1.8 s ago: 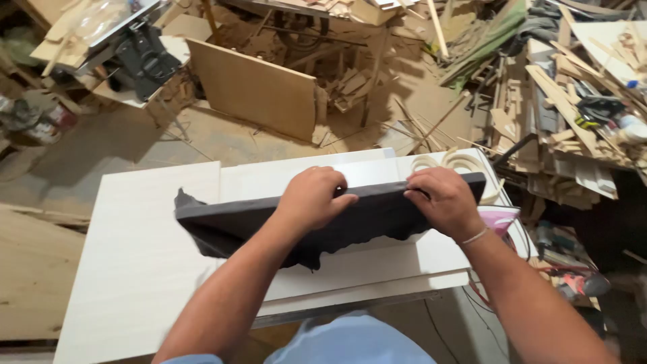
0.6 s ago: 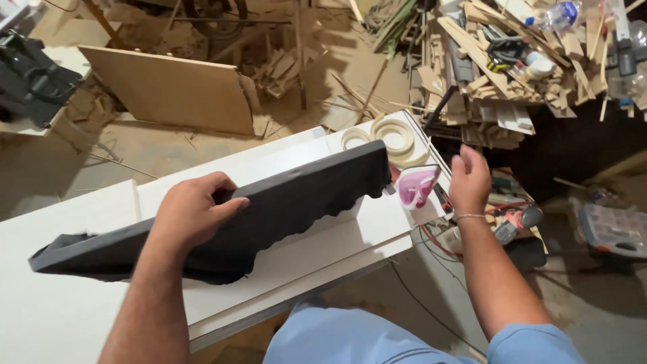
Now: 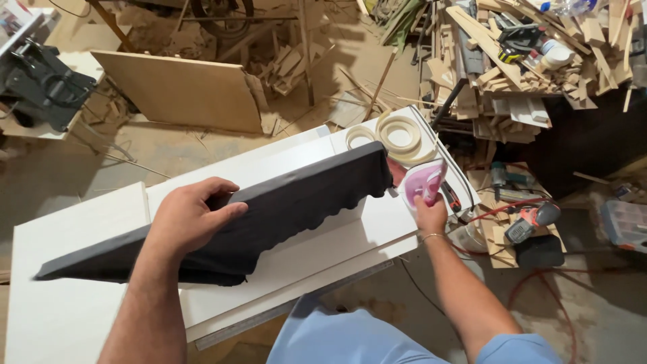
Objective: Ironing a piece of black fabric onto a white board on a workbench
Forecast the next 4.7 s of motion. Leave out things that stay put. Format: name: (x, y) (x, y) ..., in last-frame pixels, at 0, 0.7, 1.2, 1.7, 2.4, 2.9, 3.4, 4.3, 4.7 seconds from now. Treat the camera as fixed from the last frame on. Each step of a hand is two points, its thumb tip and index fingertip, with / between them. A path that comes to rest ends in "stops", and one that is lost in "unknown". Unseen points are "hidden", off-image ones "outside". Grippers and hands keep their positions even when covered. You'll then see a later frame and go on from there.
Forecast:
pink and white clothes iron: (424, 186) (403, 152) (330, 158) (325, 157) (309, 178) (313, 174) (309, 176) (303, 178) (303, 178)
board covered with black fabric: (233, 222) (222, 227) (216, 235) (215, 235) (207, 242) stops
left hand: (242, 209)/(236, 190) (236, 205)/(229, 197) (235, 206)/(232, 195) (236, 208)/(231, 199) (234, 218)/(228, 211) (234, 213)/(230, 201) stops
right hand: (414, 198)/(424, 198) (423, 133)/(449, 136) (320, 139)/(354, 119) (312, 123)/(351, 113) (314, 138)/(351, 130) (319, 129)/(356, 122) (313, 130)/(351, 124) (310, 126)/(354, 123) (311, 125)/(354, 124)

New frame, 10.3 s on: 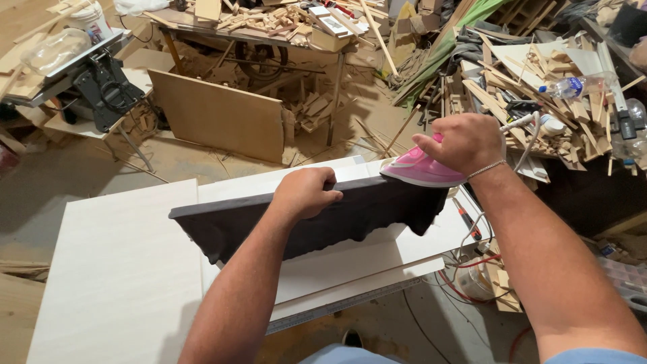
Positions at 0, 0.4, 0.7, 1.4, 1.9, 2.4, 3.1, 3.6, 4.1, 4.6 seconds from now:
pink and white clothes iron: (426, 167) (425, 167) (426, 168) (425, 170) (388, 175) (439, 168) (399, 175) (398, 176) (398, 176) (393, 174)
left hand: (338, 197)/(331, 187) (339, 197)/(331, 188) (339, 198)/(332, 188) (340, 201)/(334, 190) (338, 199)/(333, 166) (337, 198)/(333, 187) (337, 198)/(332, 185) (323, 200)/(314, 192) (290, 205)/(284, 196) (289, 202)/(286, 193)
right hand: (415, 135)/(443, 141) (416, 135)/(445, 143) (416, 138)/(445, 142) (413, 138)/(440, 146) (373, 148)/(402, 149) (426, 141)/(451, 149) (381, 149)/(411, 153) (380, 150)/(411, 150) (379, 149)/(410, 151) (375, 147)/(407, 149)

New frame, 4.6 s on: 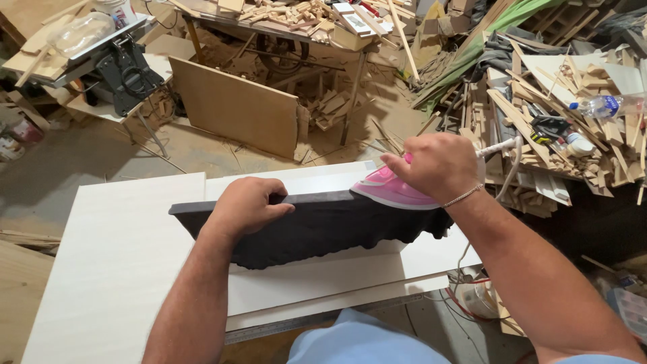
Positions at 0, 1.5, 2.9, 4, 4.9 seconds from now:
pink and white clothes iron: (398, 187) (365, 192) (445, 183) stops
left hand: (288, 207)/(286, 197) (288, 220)/(279, 210) (292, 215)/(274, 214) stops
right hand: (381, 158)/(415, 162) (343, 165)/(377, 166) (435, 155)/(463, 159) stops

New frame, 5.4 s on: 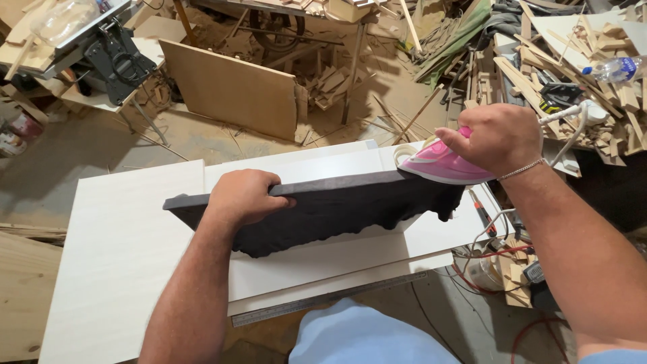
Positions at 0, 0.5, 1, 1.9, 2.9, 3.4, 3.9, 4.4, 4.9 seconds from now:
pink and white clothes iron: (449, 162) (448, 160) (447, 159) (448, 160) (449, 158) (446, 159) (417, 167) (398, 169) (397, 168)
left hand: (291, 202)/(270, 201) (291, 200)/(269, 201) (289, 198)/(267, 200) (289, 200)/(269, 198) (284, 194)/(271, 191) (285, 194)/(271, 191) (286, 196)/(272, 193) (284, 198)/(279, 187) (283, 196)/(279, 187)
right hand: (439, 131)/(473, 136) (436, 129)/(472, 133) (437, 125)/(473, 133) (438, 129)/(472, 134) (439, 125)/(474, 131) (435, 124)/(468, 133) (403, 132)/(438, 141) (382, 136)/(420, 142) (384, 134)/(420, 140)

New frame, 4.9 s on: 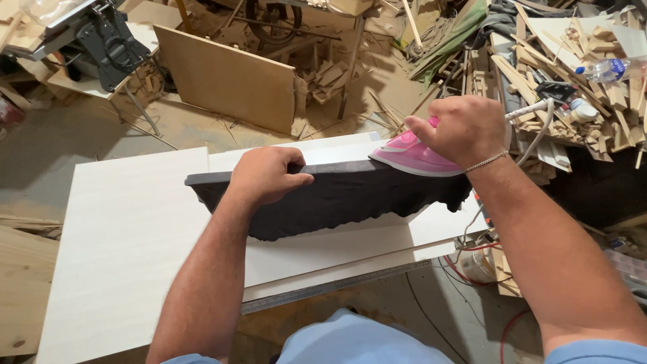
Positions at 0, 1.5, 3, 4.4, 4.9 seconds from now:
pink and white clothes iron: (420, 153) (420, 153) (420, 154) (420, 154) (394, 156)
right hand: (409, 119)/(442, 125) (410, 121)/(441, 125) (409, 120)/(442, 125) (409, 119)/(442, 125) (377, 127)/(410, 129)

